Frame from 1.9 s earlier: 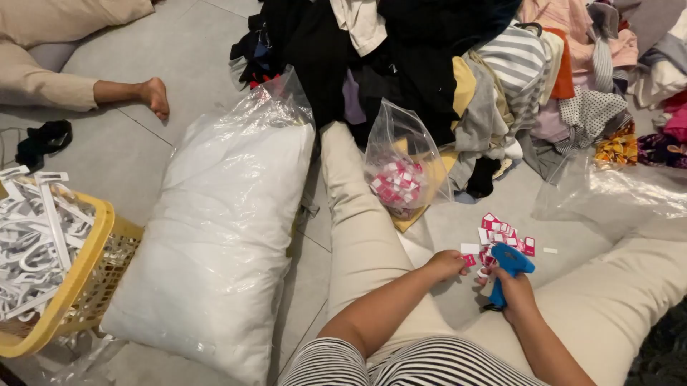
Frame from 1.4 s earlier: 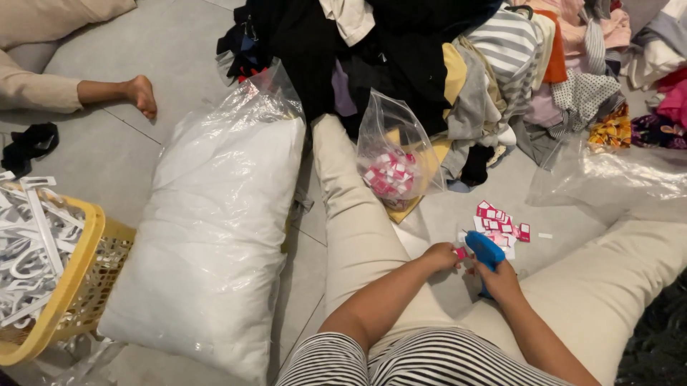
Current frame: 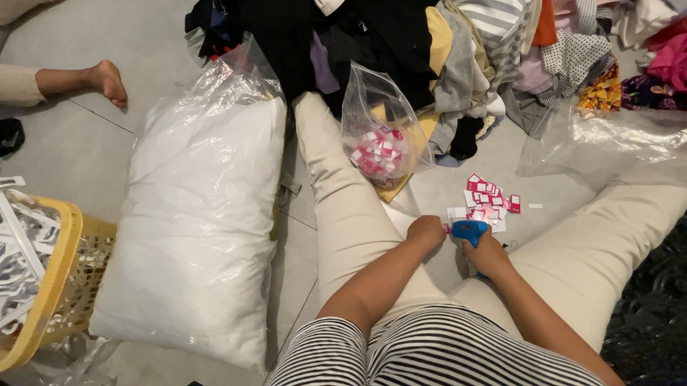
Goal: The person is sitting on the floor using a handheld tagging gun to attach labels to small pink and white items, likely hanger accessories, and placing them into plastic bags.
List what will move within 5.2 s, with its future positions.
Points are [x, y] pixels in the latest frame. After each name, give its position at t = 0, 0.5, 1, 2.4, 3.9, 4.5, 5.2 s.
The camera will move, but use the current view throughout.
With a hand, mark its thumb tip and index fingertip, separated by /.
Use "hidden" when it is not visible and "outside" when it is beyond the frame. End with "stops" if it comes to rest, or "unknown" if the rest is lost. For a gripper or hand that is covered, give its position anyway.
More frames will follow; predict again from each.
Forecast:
blue tagging gun: [470, 234] [463, 222] [455, 216] [486, 227] [488, 228] [486, 227] [505, 222]
pink and white tag: [447, 228] [447, 229] hidden [469, 237] [472, 242] [470, 245] [391, 107]
left hand: [440, 228]/[435, 231] [441, 230]/[434, 233] [442, 231]/[435, 232] [461, 236]/[460, 242] [465, 244]/[464, 245] [469, 245]/[464, 245] [383, 119]/[383, 116]
right hand: [463, 241]/[482, 231] [461, 232]/[475, 218] [456, 225]/[469, 214] [471, 243]/[483, 237] [477, 246]/[488, 240] [475, 246]/[487, 237] [479, 233]/[497, 231]

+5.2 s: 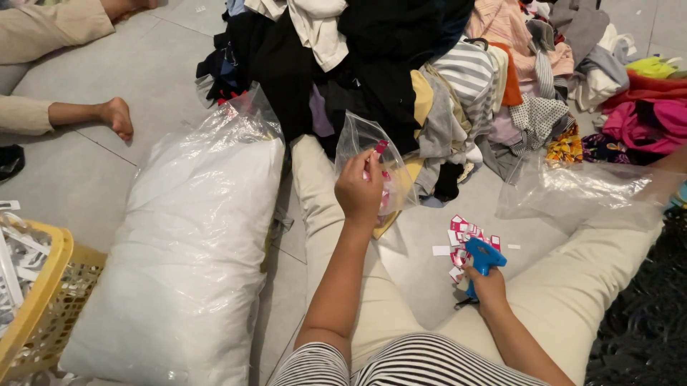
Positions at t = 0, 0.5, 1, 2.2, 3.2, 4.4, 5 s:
blue tagging gun: [483, 257] [483, 258] [486, 258] [469, 266] [479, 262] stops
pink and white tag: [380, 149] [368, 174] [356, 199] stops
left hand: [373, 157]/[374, 155] [410, 198]/[414, 189] [433, 266]/[438, 263] [456, 265]/[448, 280] [451, 271]/[451, 270] [451, 274]/[450, 270] [450, 267]/[451, 263]
right hand: [460, 267]/[477, 266] [461, 265]/[479, 265] [460, 264]/[478, 264] [447, 279]/[452, 271] [457, 269]/[474, 258] [459, 269]/[476, 257] [453, 267]/[471, 258]

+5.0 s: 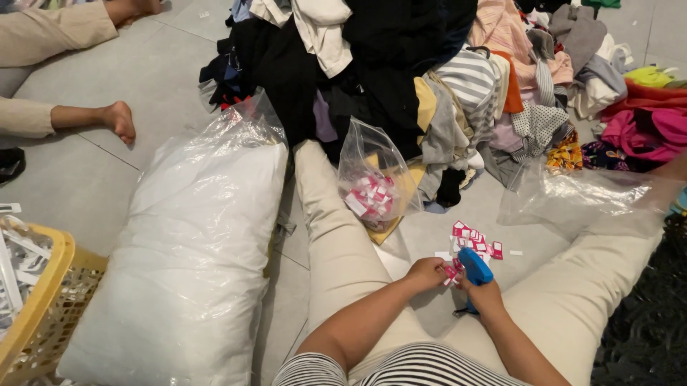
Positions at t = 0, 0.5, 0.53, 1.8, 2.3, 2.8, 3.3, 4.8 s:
blue tagging gun: [476, 268] [462, 274] stops
pink and white tag: [450, 271] [435, 260] [435, 259] [432, 257] [430, 255] [427, 255] [427, 257] [438, 263]
left hand: [445, 275]/[447, 271] [430, 260]/[435, 255] [430, 259]/[435, 254] [429, 260]/[435, 255] [429, 257]/[433, 255] [431, 258]/[426, 254] [433, 260]/[425, 258] [431, 262]/[434, 267]
right hand: [448, 275]/[466, 266] [451, 279]/[451, 282] stops

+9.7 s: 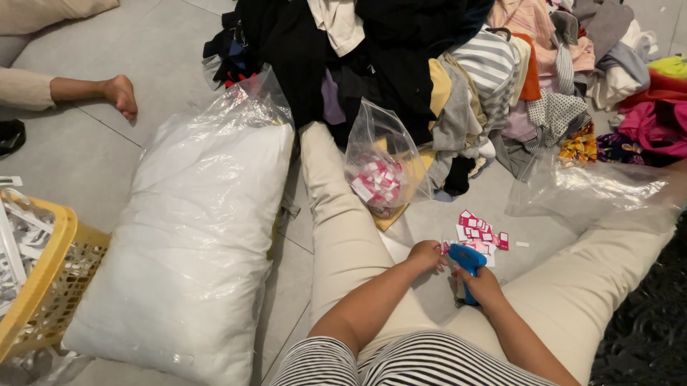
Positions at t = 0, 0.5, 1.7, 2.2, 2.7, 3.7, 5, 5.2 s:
blue tagging gun: [467, 259] [467, 260] [472, 262] [471, 267] [471, 267] [469, 265] [484, 252] [486, 248]
pink and white tag: [444, 248] [443, 250] [444, 250] [445, 257] [445, 256] [444, 258] [443, 228] [443, 222]
left hand: [438, 249]/[443, 250] [440, 251]/[440, 247] [438, 253]/[437, 250] [437, 257]/[434, 256] [438, 256]/[433, 254] [439, 256]/[431, 256] [435, 229]/[429, 233] [436, 224]/[436, 223]
right hand: [453, 266]/[467, 264] [450, 267]/[463, 266] [452, 256]/[469, 263] [458, 266]/[474, 272] [459, 267]/[474, 271] [460, 266]/[473, 266] [473, 258]/[472, 267] [475, 251]/[480, 254]

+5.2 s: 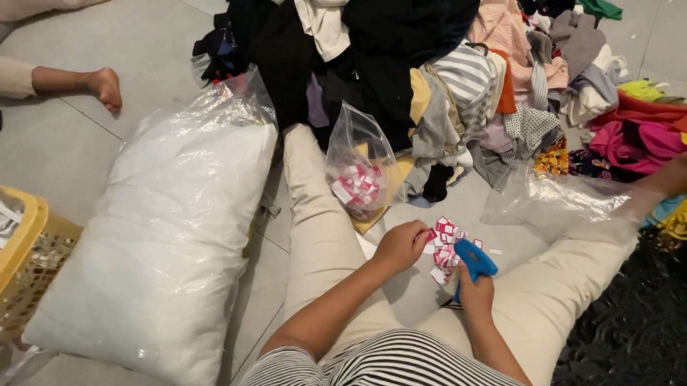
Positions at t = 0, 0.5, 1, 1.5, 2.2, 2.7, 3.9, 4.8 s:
blue tagging gun: [473, 262] [477, 263] [515, 276] [526, 288] [537, 296] [550, 296] outside outside
pile of pink and white tags: [447, 244] [447, 244] [458, 243] [469, 243] [463, 232] [495, 234] stops
left hand: [425, 236]/[424, 234] [376, 159]/[360, 133] [449, 304]/[441, 245] [478, 273]/[463, 221] [458, 256]/[437, 214] [448, 246]/[431, 213] [529, 240]/[513, 224] [527, 219]/[527, 208]
right hand: [462, 265]/[467, 268] [454, 259]/[464, 264] [515, 264]/[504, 267] [529, 278]/[515, 278] [541, 287]/[527, 284] [552, 288]/[541, 276] outside outside

